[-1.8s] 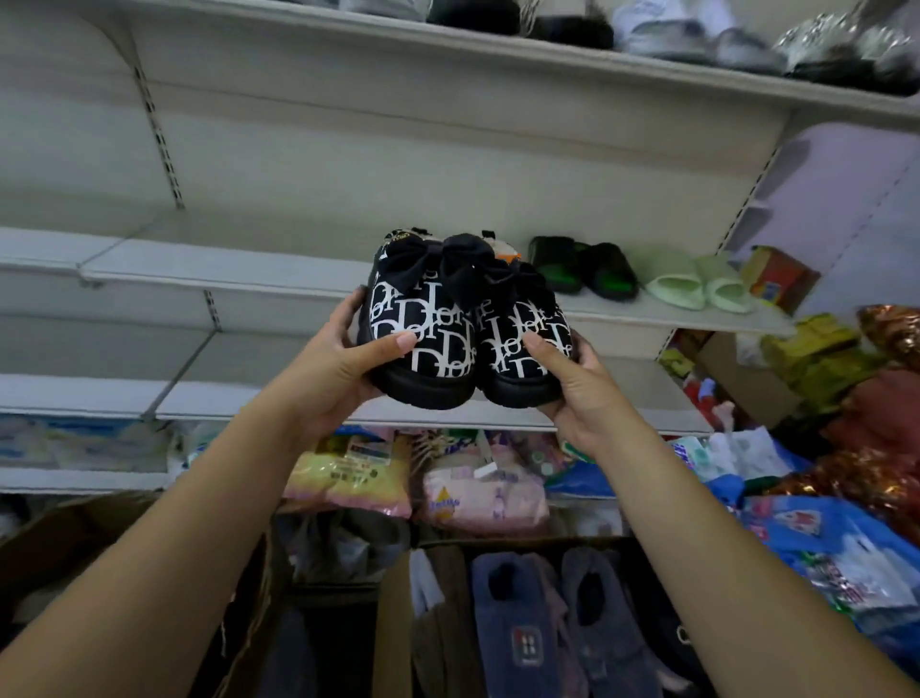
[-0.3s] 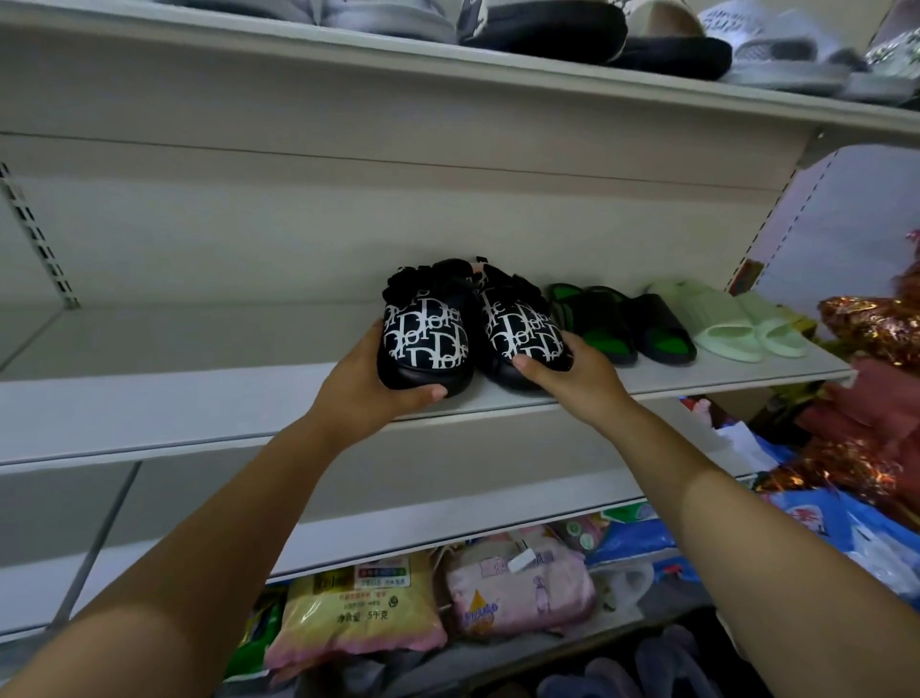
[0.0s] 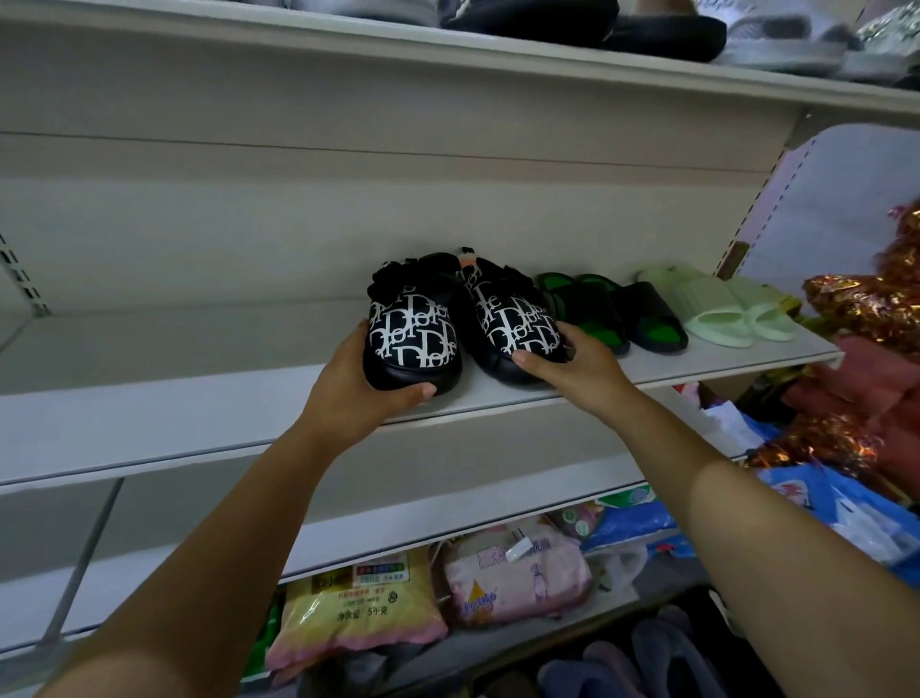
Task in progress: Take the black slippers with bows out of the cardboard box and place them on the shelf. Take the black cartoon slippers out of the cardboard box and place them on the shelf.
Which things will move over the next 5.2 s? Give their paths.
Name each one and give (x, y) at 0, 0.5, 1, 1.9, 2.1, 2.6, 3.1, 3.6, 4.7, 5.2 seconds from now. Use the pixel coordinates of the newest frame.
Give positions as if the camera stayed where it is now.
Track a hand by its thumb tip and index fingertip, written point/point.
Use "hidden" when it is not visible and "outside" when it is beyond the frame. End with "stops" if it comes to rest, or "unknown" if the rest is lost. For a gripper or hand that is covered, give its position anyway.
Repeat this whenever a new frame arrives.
left hand: (433, 391)/(404, 328) (420, 407)/(370, 346) (391, 697)/(300, 584) outside outside outside outside outside outside outside
right hand: (516, 358)/(530, 332) (537, 398)/(543, 349) (504, 632)/(484, 494) outside outside outside outside outside outside outside

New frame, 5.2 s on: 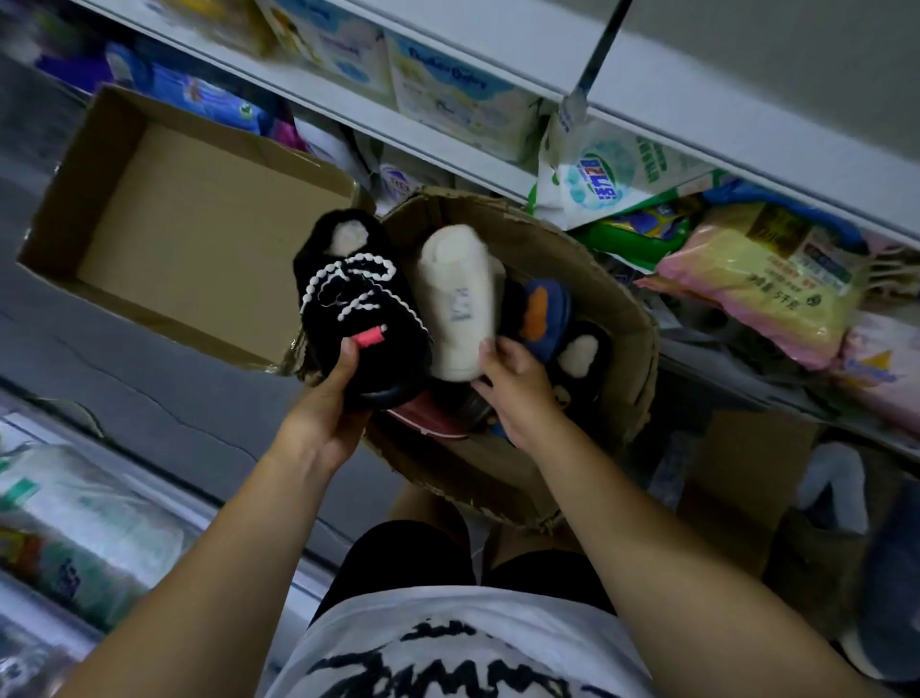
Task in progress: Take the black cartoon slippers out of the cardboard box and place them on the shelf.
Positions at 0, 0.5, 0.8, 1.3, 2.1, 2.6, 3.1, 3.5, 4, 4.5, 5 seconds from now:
black plush slipper with pearls and pink tag: (361, 307) (433, 338) (425, 337) (432, 342) (431, 349) (436, 282) outside hidden hidden hidden hidden
black plush slipper with white cartoon doll: (578, 367) (578, 367) (565, 378) (565, 368) (605, 394) (600, 368) hidden hidden hidden hidden hidden
white bunny slipper: (459, 302) (415, 292) stops
left hand: (362, 335)/(372, 335) (431, 367)/(423, 365) (429, 371)/(422, 372) (441, 380)/(435, 377) (426, 371)/(423, 367) (404, 332)/(409, 299) (575, 217)/(535, 94) unknown
right hand: (480, 343)/(479, 342) (552, 414)/(550, 429) (540, 415)/(527, 442) (555, 401)/(522, 419) (602, 397)/(577, 421) (614, 375)/(629, 364) outside unknown

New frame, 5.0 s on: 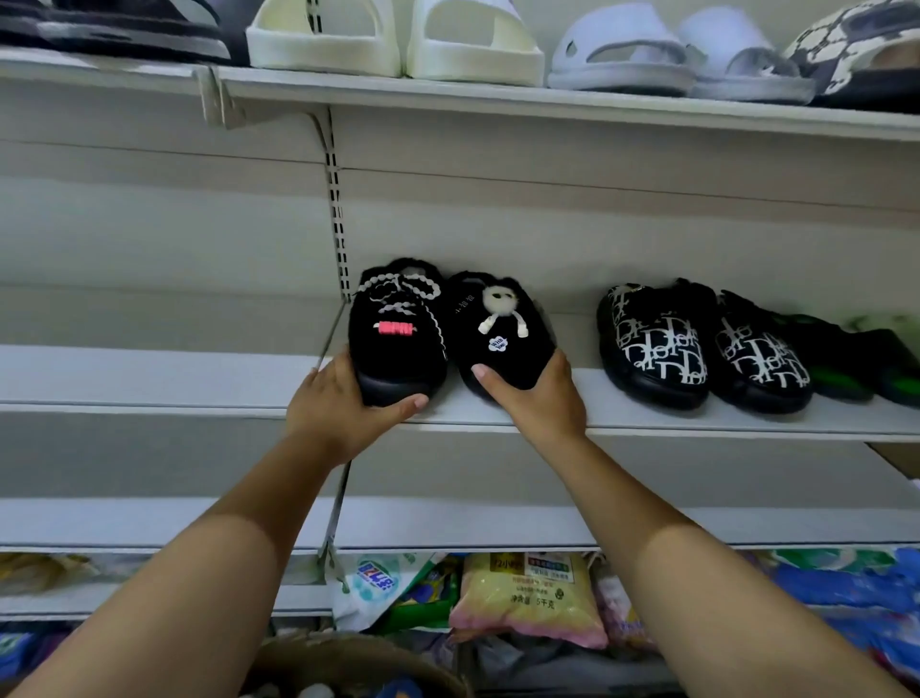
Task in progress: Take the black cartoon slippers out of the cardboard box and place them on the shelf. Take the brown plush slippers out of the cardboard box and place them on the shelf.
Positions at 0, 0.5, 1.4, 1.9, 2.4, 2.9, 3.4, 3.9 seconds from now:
left hand: (424, 395)/(365, 338) (420, 391)/(375, 338) outside/(231, 596) outside outside outside outside outside
right hand: (472, 368)/(533, 342) (478, 376)/(537, 336) outside/(411, 579) outside outside outside outside outside

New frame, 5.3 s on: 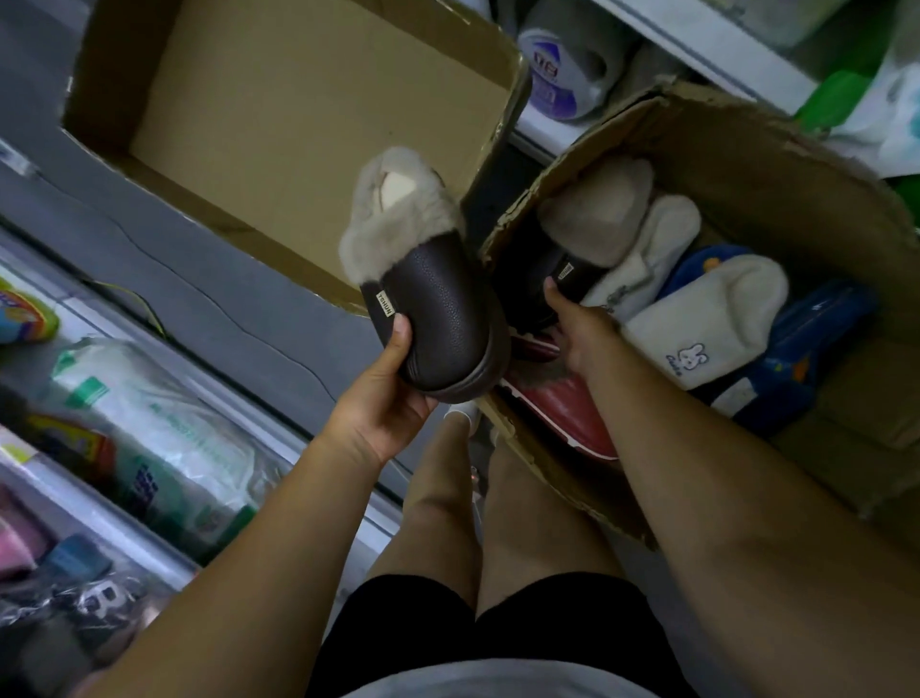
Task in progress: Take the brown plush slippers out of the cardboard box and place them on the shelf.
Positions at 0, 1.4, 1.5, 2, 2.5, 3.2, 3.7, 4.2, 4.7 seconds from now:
brown slipper with fur cuff: (424, 276) (436, 238) (422, 195) hidden hidden hidden hidden hidden hidden
brown slipper with fur cuff: (575, 242) (703, 259) (693, 245) outside hidden hidden hidden hidden hidden
left hand: (423, 321)/(446, 322) (360, 365)/(334, 279) (292, 330)/(302, 223) unknown
right hand: (539, 278)/(543, 307) (763, 486)/(806, 346) (757, 507)/(795, 334) unknown

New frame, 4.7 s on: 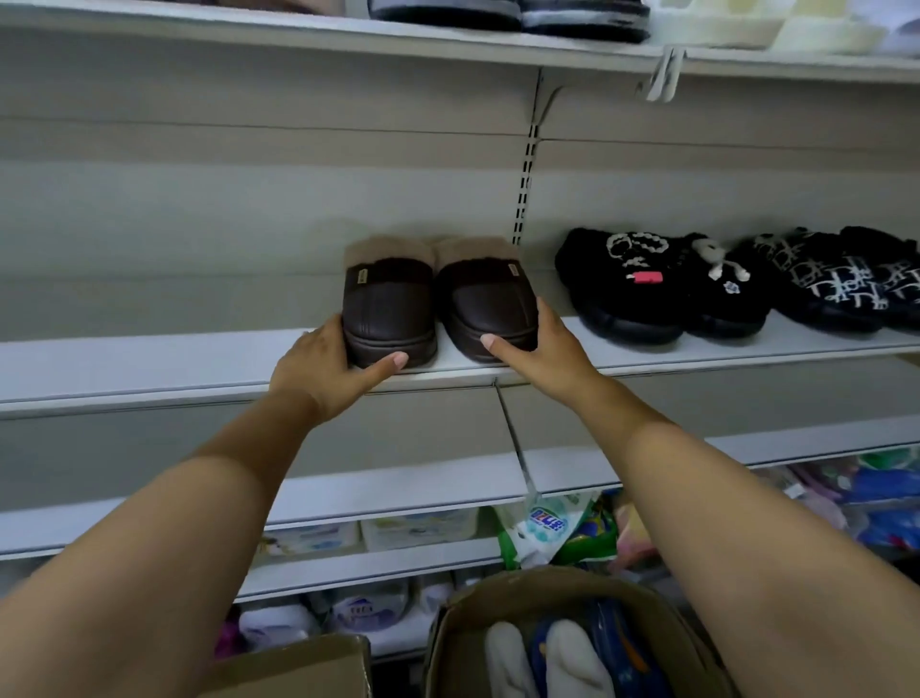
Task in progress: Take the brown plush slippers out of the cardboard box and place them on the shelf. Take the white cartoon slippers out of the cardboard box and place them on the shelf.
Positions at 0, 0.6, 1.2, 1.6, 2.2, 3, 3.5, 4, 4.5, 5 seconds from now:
white bunny slipper: (576, 662) (576, 662) (576, 662) (576, 662) outside outside outside outside outside outside
white bunny slipper, creased: (507, 662) (507, 662) (507, 662) (507, 662) (507, 662) (507, 662) (512, 692) (529, 697) outside outside
left hand: (404, 352)/(362, 328) (367, 514)/(324, 416) outside outside outside outside outside outside outside outside
right hand: (480, 340)/(519, 301) (513, 554)/(555, 435) outside outside outside outside outside outside outside outside

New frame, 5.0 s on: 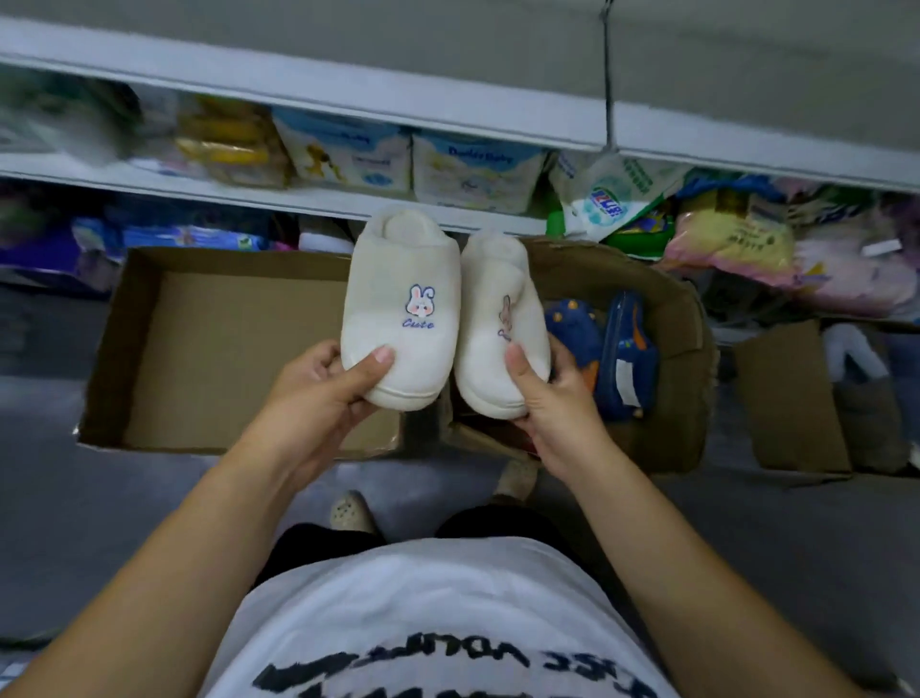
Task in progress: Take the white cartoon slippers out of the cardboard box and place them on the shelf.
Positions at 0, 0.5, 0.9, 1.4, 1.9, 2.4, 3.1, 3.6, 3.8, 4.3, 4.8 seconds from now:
white bunny slipper: (401, 309) (179, 235) outside outside outside outside outside outside stops
white bunny slipper, creased: (502, 325) (357, 237) outside outside outside outside outside outside stops
left hand: (386, 358)/(382, 343) (134, 336)/(122, 234) outside outside outside outside outside outside outside outside (588, 220)/(590, 127)
right hand: (506, 351)/(516, 329) (323, 287)/(376, 241) outside outside outside outside outside outside outside (466, 14)/outside (708, 286)/(790, 204)

